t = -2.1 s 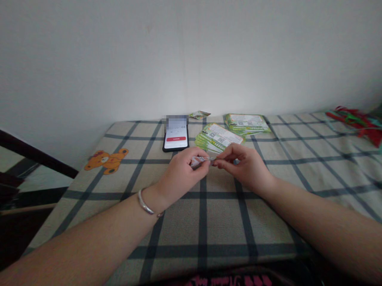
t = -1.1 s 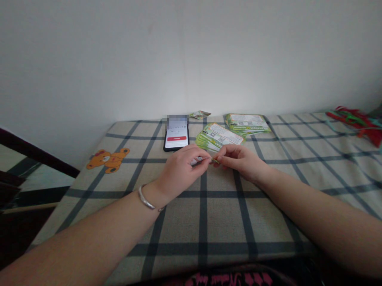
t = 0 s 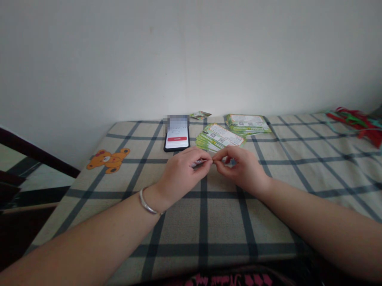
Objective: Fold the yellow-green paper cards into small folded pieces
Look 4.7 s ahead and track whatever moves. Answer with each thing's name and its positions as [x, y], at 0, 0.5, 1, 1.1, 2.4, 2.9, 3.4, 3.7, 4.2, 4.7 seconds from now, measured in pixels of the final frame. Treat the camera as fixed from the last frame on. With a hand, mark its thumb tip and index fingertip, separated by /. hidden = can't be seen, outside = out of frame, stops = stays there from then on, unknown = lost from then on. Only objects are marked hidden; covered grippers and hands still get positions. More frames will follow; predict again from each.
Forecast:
small folded yellow-green paper card: [204, 162] [204, 164] [203, 163] [203, 163] [212, 151] [207, 150] [207, 152] [207, 153] [207, 150] [209, 155]
left hand: [208, 162]/[210, 163] [207, 162]/[209, 166] [206, 163]/[210, 165] [206, 163]/[210, 165] [208, 159]/[208, 158] [208, 159]/[205, 142] [208, 154]/[207, 144] [204, 156]/[207, 143] [203, 154]/[205, 144] [203, 153]/[203, 153]
right hand: [217, 164]/[215, 164] [214, 166]/[216, 166] [216, 168]/[216, 165] [216, 168]/[216, 165] [225, 143]/[227, 147] [220, 158]/[215, 154] [213, 163]/[209, 152] [211, 172]/[209, 150] [217, 164]/[212, 159] [221, 160]/[217, 157]

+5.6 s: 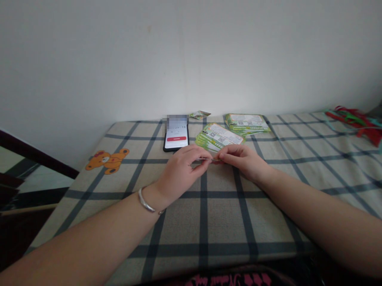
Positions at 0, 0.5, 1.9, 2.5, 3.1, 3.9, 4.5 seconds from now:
small folded yellow-green paper card: [209, 159] [208, 160] [201, 162] [201, 158] [209, 147] [212, 152] [214, 153]
left hand: [208, 160]/[211, 162] [207, 162]/[211, 162] [208, 163]/[209, 165] [207, 159]/[206, 160] [198, 152]/[202, 138] [211, 163]/[208, 144] [213, 165]/[211, 147]
right hand: [217, 157]/[217, 162] [215, 163]/[216, 165] [215, 167]/[216, 167] [217, 161]/[215, 158] [223, 149]/[230, 152] [221, 151]/[220, 147] [217, 158]/[212, 145]

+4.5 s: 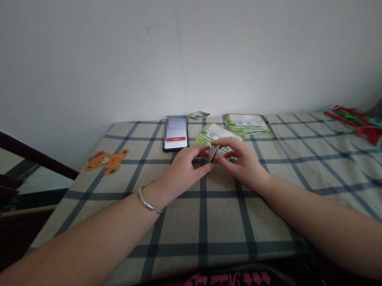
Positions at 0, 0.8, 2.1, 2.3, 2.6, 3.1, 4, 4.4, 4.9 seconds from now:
small folded yellow-green paper card: [213, 153] [212, 159] [209, 167] [209, 169] [210, 169] [210, 168] [210, 170] [211, 168] [211, 166]
left hand: [212, 165]/[210, 147] [206, 161]/[209, 155] [200, 165]/[208, 160] [201, 166]/[208, 162] [201, 167]/[208, 164] [203, 166]/[206, 167] [202, 168]/[209, 166] [205, 169]/[209, 165] [204, 164]/[208, 157]
right hand: [216, 158]/[211, 144] [218, 156]/[210, 150] [219, 164]/[208, 159] [220, 165]/[207, 161] [220, 164]/[208, 164] [222, 166]/[207, 168] [220, 171]/[210, 167] [221, 167]/[216, 164] [219, 161]/[215, 160]

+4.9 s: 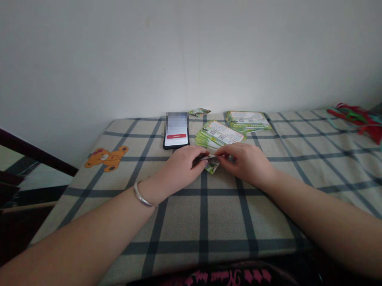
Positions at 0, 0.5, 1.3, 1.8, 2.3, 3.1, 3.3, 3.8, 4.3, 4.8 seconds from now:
small folded yellow-green paper card: [212, 163] [206, 163] [206, 160] [208, 152] [207, 152] [210, 155] [210, 155] [210, 167] stops
left hand: [205, 161]/[210, 154] [202, 159]/[207, 155] [202, 156]/[203, 146] [212, 166]/[209, 144] [209, 157]/[208, 148] [208, 155]/[212, 153] [207, 155]/[212, 155] [205, 168]/[213, 171] [206, 171]/[213, 171] [203, 173]/[212, 172]
right hand: [220, 158]/[217, 157] [215, 159]/[214, 158] [218, 161]/[211, 161] [218, 159]/[217, 160] [216, 159]/[219, 160] [213, 159]/[217, 159] [215, 159]/[219, 160] [216, 169]/[217, 167] [219, 167]/[216, 165] [220, 169]/[216, 170]

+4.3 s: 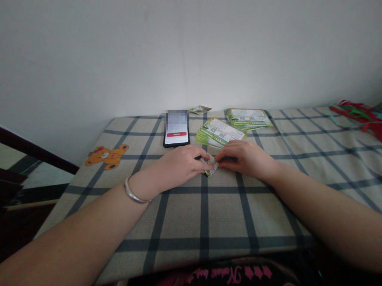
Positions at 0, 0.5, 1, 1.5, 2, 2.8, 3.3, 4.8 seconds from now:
left hand: [207, 169]/[214, 169] [204, 171]/[213, 170] [200, 171]/[209, 168] [195, 174]/[209, 163] [200, 172]/[204, 158] [198, 163]/[199, 159] [196, 163]/[199, 162] [197, 164]/[195, 168]
right hand: [219, 165]/[217, 163] [221, 166]/[217, 168] [223, 168]/[221, 169] [222, 167]/[219, 170] [219, 168]/[209, 157] [214, 166]/[207, 158] [211, 165]/[207, 161] [216, 170]/[207, 159]

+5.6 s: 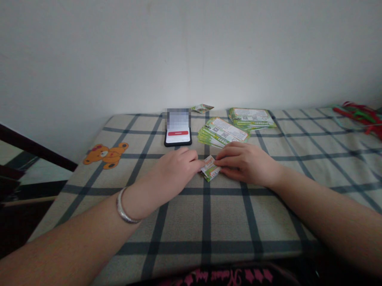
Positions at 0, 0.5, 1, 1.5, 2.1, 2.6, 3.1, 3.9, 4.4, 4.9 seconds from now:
left hand: [198, 168]/[200, 168] [200, 169]/[202, 166] [205, 172]/[213, 165] [206, 176]/[211, 165] [208, 173]/[209, 162] [206, 172]/[202, 169] [206, 170]/[199, 167] [203, 167]/[198, 167] [201, 166]/[197, 168] [200, 167]/[198, 169]
right hand: [222, 171]/[216, 169] [222, 172]/[221, 174] [225, 172]/[224, 174] [227, 173]/[227, 176] [225, 170]/[219, 168] [222, 173]/[215, 168] [220, 171]/[211, 170] [218, 167]/[217, 169] stops

